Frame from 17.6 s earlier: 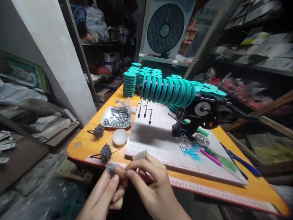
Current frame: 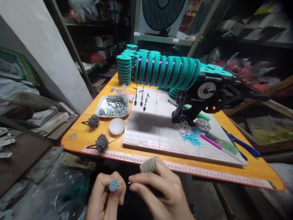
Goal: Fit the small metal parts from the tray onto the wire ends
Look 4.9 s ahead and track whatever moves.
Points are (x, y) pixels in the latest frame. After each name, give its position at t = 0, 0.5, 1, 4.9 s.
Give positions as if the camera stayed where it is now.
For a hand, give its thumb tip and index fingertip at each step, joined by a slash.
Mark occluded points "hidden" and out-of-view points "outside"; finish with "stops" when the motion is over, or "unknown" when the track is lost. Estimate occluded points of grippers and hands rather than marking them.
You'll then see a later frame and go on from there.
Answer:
thin dark wire: (130, 183) (123, 186) (134, 178) hidden
right hand: (134, 182)/(130, 180) (140, 183)/(138, 188) (145, 178)/(139, 177) unknown

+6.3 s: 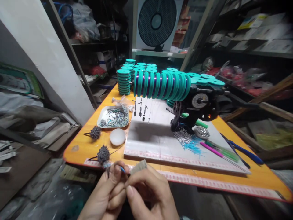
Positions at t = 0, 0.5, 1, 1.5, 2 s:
bundle of blue-grey tipped wires: (106, 166) (102, 171) (99, 173) (99, 173) (90, 181)
small blue metal sleeve: (123, 170) (121, 175) (121, 177) (121, 177) (124, 182)
left hand: (123, 167)/(123, 166) (119, 170)/(121, 168) (120, 171)/(122, 170) (122, 172)/(123, 169) (127, 180)/(121, 183)
right hand: (129, 189)/(126, 192) (135, 196)/(134, 198) (135, 194)/(134, 197) (136, 196)/(134, 198) (129, 186)/(122, 185)

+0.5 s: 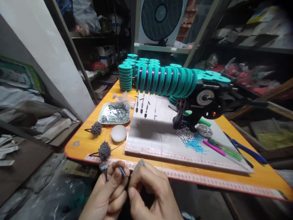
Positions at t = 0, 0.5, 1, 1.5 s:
bundle of blue-grey tipped wires: (103, 167) (100, 169) (101, 169) (91, 177)
small blue metal sleeve: (122, 172) (123, 174) (123, 174) (126, 179)
left hand: (121, 167)/(123, 164) (122, 168)/(123, 166) (124, 168)/(124, 166) (129, 177)/(123, 179)
right hand: (136, 193)/(136, 195) (137, 191)/(136, 193) (137, 193)/(136, 195) (130, 183)/(124, 182)

